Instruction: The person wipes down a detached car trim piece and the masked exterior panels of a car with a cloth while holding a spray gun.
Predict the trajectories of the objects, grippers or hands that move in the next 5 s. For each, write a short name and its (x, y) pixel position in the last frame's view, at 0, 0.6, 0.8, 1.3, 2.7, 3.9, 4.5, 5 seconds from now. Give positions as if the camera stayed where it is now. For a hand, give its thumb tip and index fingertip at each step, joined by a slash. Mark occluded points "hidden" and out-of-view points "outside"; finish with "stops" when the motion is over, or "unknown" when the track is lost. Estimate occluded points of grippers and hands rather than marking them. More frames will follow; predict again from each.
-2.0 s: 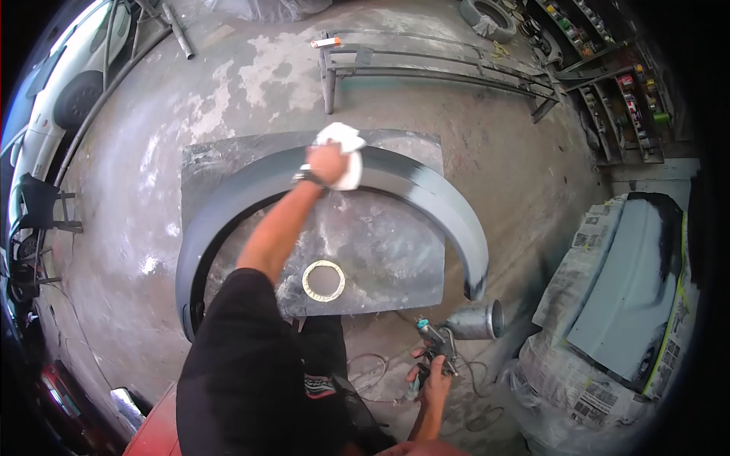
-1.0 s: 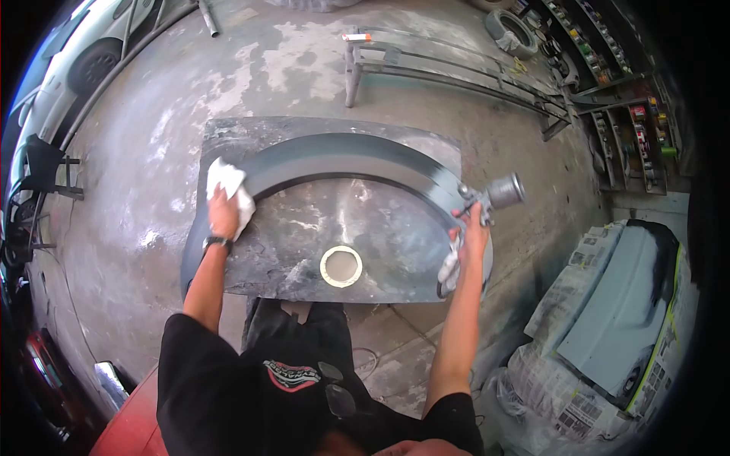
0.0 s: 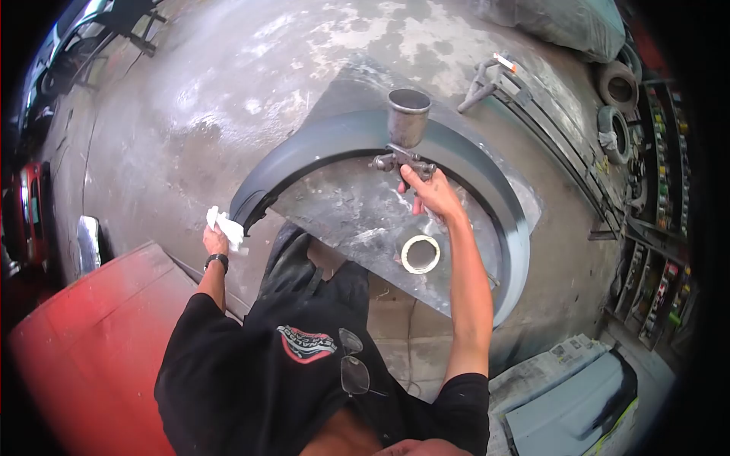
white cloth: (226, 226) hidden hidden hidden outside outside outside outside
metal spray gun: (405, 146) (308, 236) (328, 249) (396, 363) outside outside outside outside
left hand: (214, 220)/(215, 223) (232, 234)/(227, 234) (249, 209)/(244, 208) (257, 216)/(253, 210) outside outside outside outside
right hand: (404, 166)/(405, 174) (299, 275)/(311, 266) (310, 283)/(329, 271) (363, 372)/(377, 359) outside outside outside outside

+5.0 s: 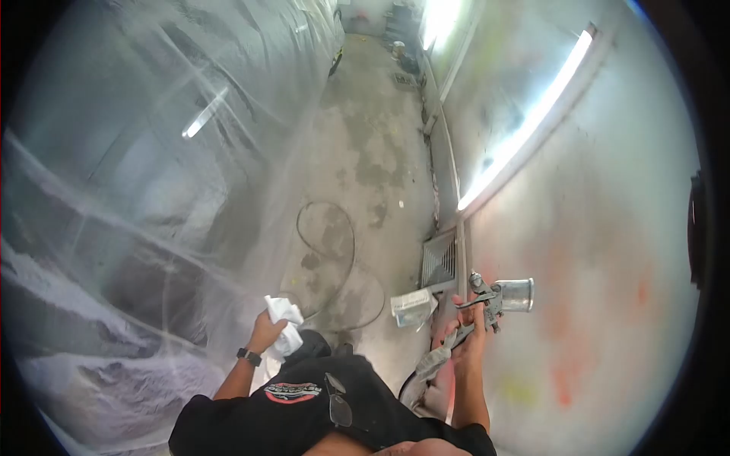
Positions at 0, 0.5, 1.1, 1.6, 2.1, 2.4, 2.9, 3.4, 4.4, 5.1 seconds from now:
white cloth: (285, 320) (312, 173) (387, 77) (391, 56) (385, 34) (381, 28) (356, 8) outside outside outside
metal spray gun: (493, 300) (461, 178) (455, 94) (444, 57) (426, 23) (411, 12) outside outside outside outside
left hand: (285, 322)/(283, 308) (312, 169)/(314, 167) (389, 73)/(390, 75) (395, 52)/(393, 57) (384, 32)/(386, 37) (381, 26)/(381, 29) (357, 7)/(352, 7) outside outside (348, 1)/outside
right hand: (476, 307)/(461, 302) (456, 172)/(446, 176) (452, 91)/(446, 96) (441, 56)/(437, 60) (427, 22)/(421, 25) (414, 10)/(409, 14) outside outside outside outside

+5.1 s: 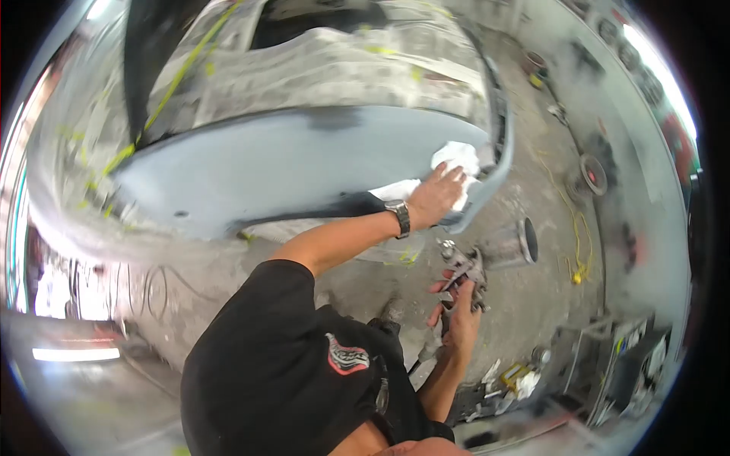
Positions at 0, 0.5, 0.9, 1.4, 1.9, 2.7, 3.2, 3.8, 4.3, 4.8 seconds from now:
white cloth: (454, 166) (197, 217) (205, 233) (209, 233) (258, 246) (156, 221) (160, 183) (112, 180) (175, 148) (459, 160)
metal spray gun: (479, 262) (348, 272) (290, 266) (261, 262) (239, 255) (285, 238) (290, 239) (304, 241) (362, 237) (485, 292)
left hand: (452, 198)/(467, 184) (216, 221)/(193, 212) (212, 228)/(211, 230) (212, 228)/(211, 227) (243, 244)/(251, 234) (173, 216)/(159, 214) (181, 194)/(159, 183) (117, 175)/(109, 171) (193, 174)/(180, 150) (443, 178)/(461, 168)
right hand: (473, 280)/(448, 276) (344, 296)/(340, 292) (288, 295)/(298, 285) (262, 283)/(275, 289) (227, 278)/(253, 285) (286, 259)/(295, 267) (289, 262)/(297, 267) (304, 268)/(305, 271) (353, 264)/(344, 263) (468, 305)/(453, 297)

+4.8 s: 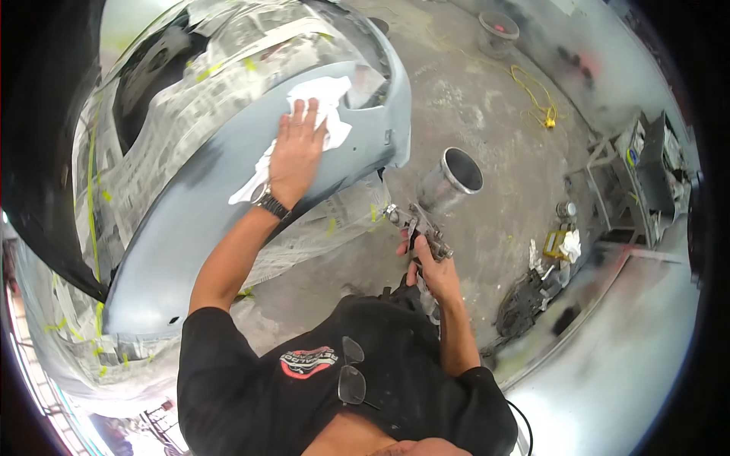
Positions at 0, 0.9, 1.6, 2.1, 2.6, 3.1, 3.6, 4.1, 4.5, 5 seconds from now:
white cloth: (316, 112) (308, 101) (369, 156) (314, 301) (310, 303) (307, 304) (309, 319) (310, 314) (304, 331) (303, 345)
metal spray gun: (431, 209) (442, 201) (439, 188) (420, 131) (396, 146) (379, 179) (376, 182) (346, 190) (263, 266) (228, 297)
left hand: (314, 139)/(323, 117) (293, 118)/(305, 93) (367, 172)/(366, 160) (306, 310)/(306, 305) (313, 326)/(310, 326) (310, 312)/(308, 309) (321, 329)/(318, 326) (314, 320)/(313, 326) (311, 334)/(314, 333) (319, 346)/(318, 340)
right hand: (419, 235)/(405, 234) (431, 223)/(421, 242) (430, 205)/(417, 211) (426, 125)/(403, 141) (402, 148)/(386, 169) (380, 189)/(371, 203) (378, 193)/(367, 208) (346, 213)/(344, 221) (267, 295)/(275, 293) (236, 323)/(245, 314)

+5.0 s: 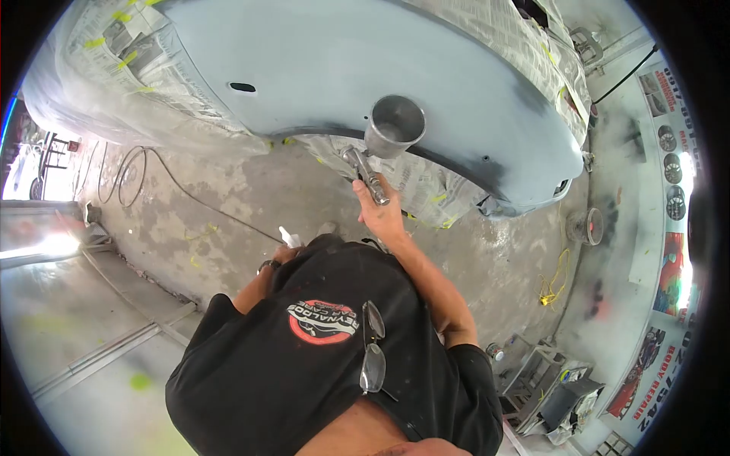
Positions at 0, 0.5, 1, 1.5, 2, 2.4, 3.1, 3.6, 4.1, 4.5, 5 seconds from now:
white cloth: (289, 238) (299, 235) (317, 227) (308, 235) (346, 225) (336, 228) (296, 239) (335, 217) (313, 222) (298, 237) (307, 232)
metal spray gun: (375, 154) (513, 213) (553, 261) (528, 160) (604, 225) (601, 196) (420, 106) (569, 273) (447, 167) (385, 155) (382, 142)
left hand: (304, 255)/(304, 247) (312, 247)/(302, 244) (322, 244)/(315, 239) (315, 251)/(303, 245) (351, 243)/(339, 235) (344, 245)/(333, 238) (307, 254)/(298, 247) (339, 235)/(329, 224) (322, 238)/(313, 233) (310, 251)/(300, 248) (315, 247)/(308, 242)
right hand: (355, 182)/(358, 181) (503, 222)/(484, 215) (557, 270)/(538, 249) (538, 189)/(492, 179) (611, 229)/(593, 216) (601, 200)/(579, 194) (405, 134)/(388, 143) (564, 268)/(551, 261) (419, 192)/(413, 191) (361, 186)/(366, 191) (356, 176)/(361, 177)

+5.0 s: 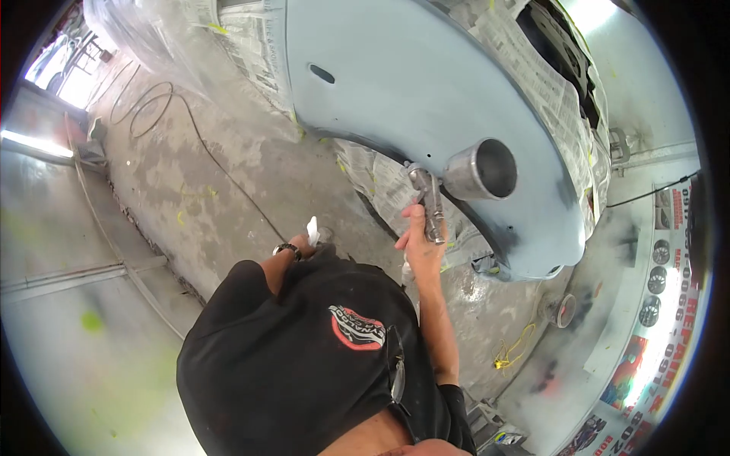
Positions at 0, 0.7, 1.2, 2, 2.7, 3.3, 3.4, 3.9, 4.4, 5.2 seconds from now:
white cloth: (313, 231) (288, 221) (287, 215) (286, 216) (289, 217) (287, 216) (286, 217) (287, 220) (286, 215) (312, 142)
metal spray gun: (445, 185) (356, 110) (341, 114) (340, 107) (336, 117) (331, 116) (334, 119) (331, 138) (331, 132) (363, 182)
left hand: (316, 248)/(309, 241) (294, 238)/(286, 232) (292, 231)/(286, 226) (290, 232)/(286, 226) (292, 234)/(286, 227) (290, 234)/(285, 229) (291, 234)/(285, 228) (292, 233)/(287, 228) (293, 226)/(287, 223) (304, 133)/(319, 135)
right hand: (414, 206)/(411, 207) (327, 135)/(337, 140) (317, 138)/(328, 145) (313, 132)/(323, 137) (313, 141)/(322, 148) (309, 140)/(320, 147) (311, 143)/(324, 147) (314, 159)/(323, 154) (311, 152)/(323, 147) (335, 196)/(341, 191)

